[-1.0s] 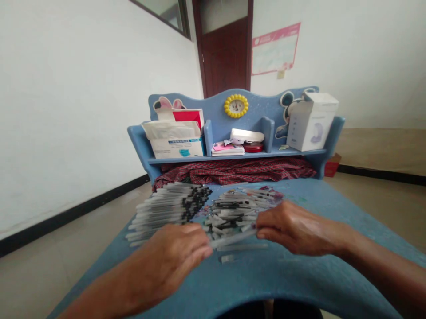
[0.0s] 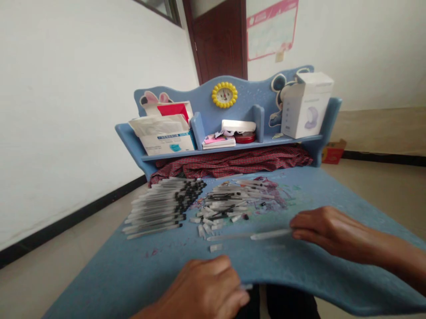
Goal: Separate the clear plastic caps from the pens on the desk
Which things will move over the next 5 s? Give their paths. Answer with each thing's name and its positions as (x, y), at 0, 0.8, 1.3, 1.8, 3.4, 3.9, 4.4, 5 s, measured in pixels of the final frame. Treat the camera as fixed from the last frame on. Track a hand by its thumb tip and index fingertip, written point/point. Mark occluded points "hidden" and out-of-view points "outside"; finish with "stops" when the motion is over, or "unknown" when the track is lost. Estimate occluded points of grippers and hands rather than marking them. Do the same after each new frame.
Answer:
translucent pen barrel: (273, 234) (251, 220) (255, 231) (259, 234) stops
translucent pen with black tip: hidden hidden hidden hidden hidden (152, 239) (159, 223) (223, 198)
right hand: (300, 236)/(307, 245) (271, 216)/(274, 219) (274, 219)/(278, 225) (275, 225)/(281, 233) (258, 222)/(254, 219) unknown

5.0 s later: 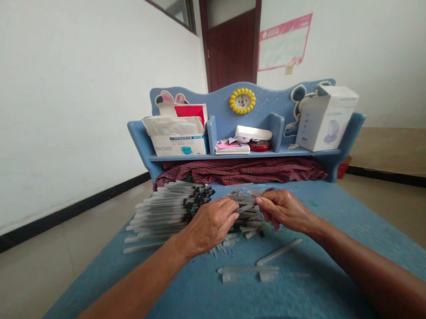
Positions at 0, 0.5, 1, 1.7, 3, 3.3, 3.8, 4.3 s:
translucent pen with black tip: (242, 209) (240, 218) (239, 219) (239, 219) (240, 223) (240, 224) (220, 222) (230, 216)
thin pen ink refill: hidden hidden hidden hidden hidden hidden (268, 206) (258, 207)
left hand: (237, 215)/(239, 217) (234, 223)/(237, 226) (232, 224)/(234, 227) (232, 226)/(233, 228) (231, 227)/(231, 237) (233, 229)/(232, 237) (220, 223)/(214, 226) (226, 221)/(225, 225)
right hand: (256, 201)/(266, 218) (253, 213)/(259, 220) (250, 211)/(256, 218) (250, 216)/(251, 213) (256, 224)/(253, 214) (253, 218)/(259, 225) (287, 198)/(294, 205) (267, 207)/(271, 215)

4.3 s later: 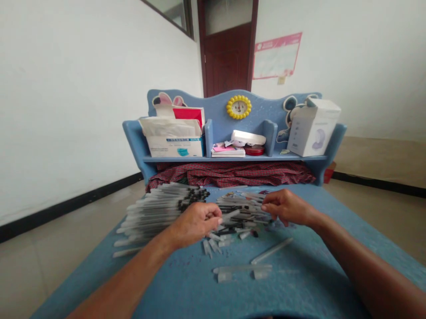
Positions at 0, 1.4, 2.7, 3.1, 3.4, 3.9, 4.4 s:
translucent pen with black tip: (226, 217) (287, 235) (283, 235) stops
translucent pen with black tip: hidden hidden hidden hidden hidden (151, 251) (170, 241)
right hand: (261, 208)/(265, 215) (308, 229)/(307, 234) (297, 243)/(297, 245) (295, 257)/(295, 270) unknown

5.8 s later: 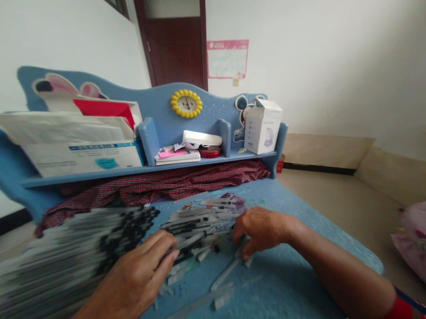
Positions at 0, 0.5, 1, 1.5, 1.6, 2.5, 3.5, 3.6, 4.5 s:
translucent pen with black tip: (240, 248) (242, 252) (242, 253) (247, 255) stops
translucent pen with black tip: (186, 243) (188, 248) (191, 251) (191, 252) (191, 252) (193, 254) (192, 251) stops
left hand: (176, 255)/(181, 253) (179, 258)/(183, 255) (182, 259)/(184, 261) (182, 261)/(187, 260) (182, 262)/(186, 261) (179, 266)/(182, 273) (179, 262)/(182, 269) (178, 263)/(182, 270) (173, 263)/(172, 278)
right hand: (246, 261)/(239, 249) (248, 263)/(242, 255) (249, 265)/(246, 258) (218, 225)/(231, 235) (210, 239)/(225, 247) (209, 247)/(217, 247) (208, 236)/(217, 246) (206, 249)/(210, 239) (214, 249)/(218, 241)

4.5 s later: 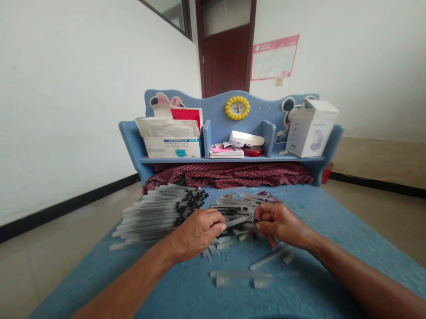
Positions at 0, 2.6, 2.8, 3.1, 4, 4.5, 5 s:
translucent pen with black tip: (234, 222) (247, 253) stops
clear plastic pen cap: hidden (196, 272) (224, 252) stops
translucent pen with black tip: hidden hidden (153, 251) (147, 252) (235, 218) (233, 223) (233, 224)
left hand: (225, 226)/(223, 236) (185, 268)/(188, 260) (148, 250)/(153, 251) (139, 259)/(143, 261) (230, 223)/(233, 224) (225, 229)/(229, 230) (226, 228)/(229, 231)

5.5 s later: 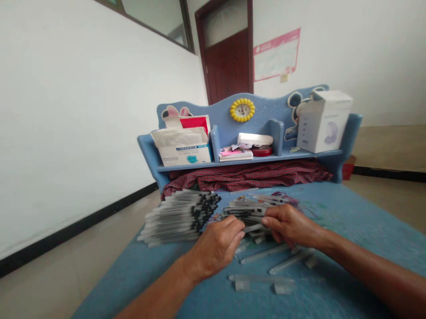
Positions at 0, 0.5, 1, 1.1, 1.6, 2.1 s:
translucent pen with black tip: (250, 229) (250, 231) (249, 230) (249, 227) (249, 228) (226, 218)
left hand: (242, 234)/(244, 237) (242, 237)/(244, 240) (241, 235)/(244, 238) (239, 233)/(243, 236) (240, 232)/(244, 236) (219, 219)/(220, 224)
right hand: (260, 221)/(271, 232) (260, 224)/(272, 236) (261, 227)/(268, 231) (263, 228)/(267, 225) (266, 232)/(264, 228) (275, 209)/(280, 214)

